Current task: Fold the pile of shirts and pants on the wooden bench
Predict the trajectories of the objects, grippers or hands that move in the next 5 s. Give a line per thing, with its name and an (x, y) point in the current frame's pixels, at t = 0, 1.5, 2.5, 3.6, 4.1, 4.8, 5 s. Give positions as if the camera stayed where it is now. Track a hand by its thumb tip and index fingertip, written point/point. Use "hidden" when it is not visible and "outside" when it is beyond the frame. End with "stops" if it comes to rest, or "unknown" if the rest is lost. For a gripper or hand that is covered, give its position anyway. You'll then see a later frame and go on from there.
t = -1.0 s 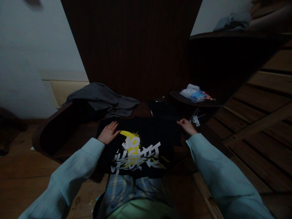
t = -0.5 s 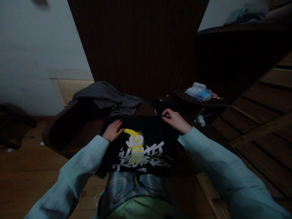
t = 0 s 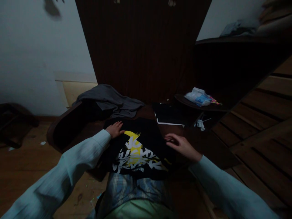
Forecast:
left hand: (124, 131)/(123, 125) (151, 123)/(155, 123) (152, 120)/(155, 121) (152, 127)/(155, 126) (145, 126)/(144, 121) (121, 130)/(117, 123) (121, 129)/(119, 123)
right hand: (167, 143)/(165, 137) (171, 148)/(166, 148) (142, 147)/(141, 148) (157, 156)/(157, 141) (156, 136)/(154, 129) (146, 131)/(148, 124) (146, 130)/(148, 123)

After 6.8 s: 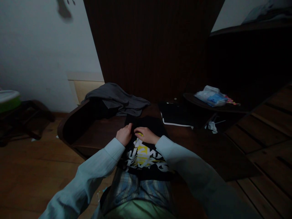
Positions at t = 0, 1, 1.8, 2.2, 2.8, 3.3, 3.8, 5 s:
left hand: (130, 133)/(132, 127) (122, 147)/(117, 150) (129, 166)/(134, 164) (144, 167)/(147, 165) (136, 141)/(132, 136) (145, 136)/(140, 125) (146, 138)/(150, 133) (147, 127)/(146, 117)
right hand: (135, 135)/(132, 133) (137, 129)/(131, 126) (137, 126)/(135, 123) (137, 127)/(134, 124) (137, 125)/(134, 121) (149, 116)/(147, 113) (166, 129)/(167, 130) (148, 134)/(149, 132)

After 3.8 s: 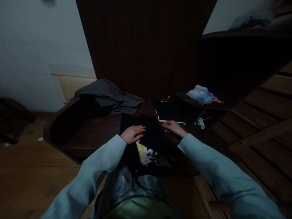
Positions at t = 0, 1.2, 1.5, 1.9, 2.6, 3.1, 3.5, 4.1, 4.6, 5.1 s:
black t-shirt with white and yellow print: (146, 147) (144, 147) (143, 147) (143, 147) (140, 146) (139, 144) (139, 145) (140, 149) stops
left hand: (143, 136)/(146, 130) (143, 125)/(142, 115) (143, 123)/(145, 119) (142, 120)/(144, 119) (136, 118)/(139, 119) (136, 118)/(140, 117) (135, 118)/(139, 117) (134, 117)/(135, 112) (135, 120)/(136, 117) (134, 119)/(134, 113)
right hand: (161, 126)/(163, 127) (144, 132)/(145, 129) (158, 147)/(160, 147) (170, 150)/(166, 149) (145, 156)/(142, 154) (139, 161)/(140, 158) (144, 164)/(139, 164) (137, 135)/(135, 128) (139, 127)/(137, 125) (141, 117)/(142, 117)

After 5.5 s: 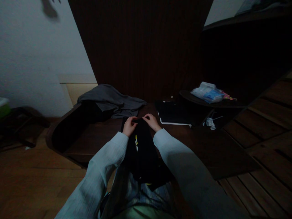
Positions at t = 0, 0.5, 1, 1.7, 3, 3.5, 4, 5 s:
black t-shirt with white and yellow print: (142, 152) (142, 154) (140, 155) (140, 154) (145, 133) (143, 138) (144, 134) (143, 133)
left hand: (136, 124)/(138, 119) (134, 125)/(137, 125) (127, 123)/(129, 122) (126, 136)/(125, 124) (133, 104)/(140, 94) (136, 129)/(137, 125) (139, 124)/(138, 119) (142, 143)/(141, 143)
right hand: (143, 118)/(144, 119) (145, 121)/(142, 119) (133, 138)/(133, 128) (147, 131)/(150, 130) (145, 98)/(143, 92) (146, 130)/(146, 123) (146, 123)/(146, 118) (142, 134)/(141, 132)

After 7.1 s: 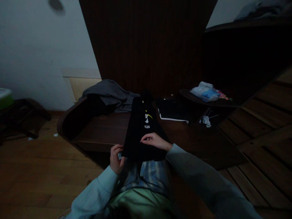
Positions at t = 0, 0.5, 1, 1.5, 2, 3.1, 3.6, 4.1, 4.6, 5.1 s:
left hand: (123, 153)/(123, 150) (137, 159)/(138, 144) (137, 142)/(136, 135) (116, 134)/(121, 129) (124, 131)/(126, 131) (127, 128)/(127, 129) (128, 130)/(128, 126) (132, 142)/(136, 133) (130, 148)/(131, 144) (137, 152)/(142, 149)
right hand: (141, 143)/(141, 143) (140, 141)/(138, 140) (135, 137)/(134, 134) (148, 129)/(145, 124) (139, 137)/(136, 132) (126, 145)/(127, 141) (126, 146)/(126, 139) (136, 130)/(135, 135) (137, 132)/(138, 132) (135, 130)/(137, 128)

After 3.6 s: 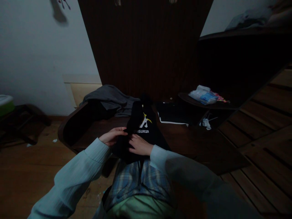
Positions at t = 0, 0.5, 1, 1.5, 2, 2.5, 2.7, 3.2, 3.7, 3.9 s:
left hand: (128, 134)/(129, 130) (133, 147)/(137, 137) (131, 153)/(132, 149) (138, 157)/(142, 153) (145, 158)/(151, 153) (129, 147)/(132, 142) (130, 151)/(132, 142) (139, 153)/(144, 148) (132, 143)/(137, 137) (132, 143)/(134, 134)
right hand: (127, 150)/(126, 143) (136, 134)/(135, 139) (137, 136)/(138, 136) (136, 134)/(138, 132) (140, 126)/(139, 121) (141, 144)/(138, 135) (142, 147)/(138, 144) (141, 118)/(141, 117) (141, 120)/(142, 115) (141, 131)/(142, 130)

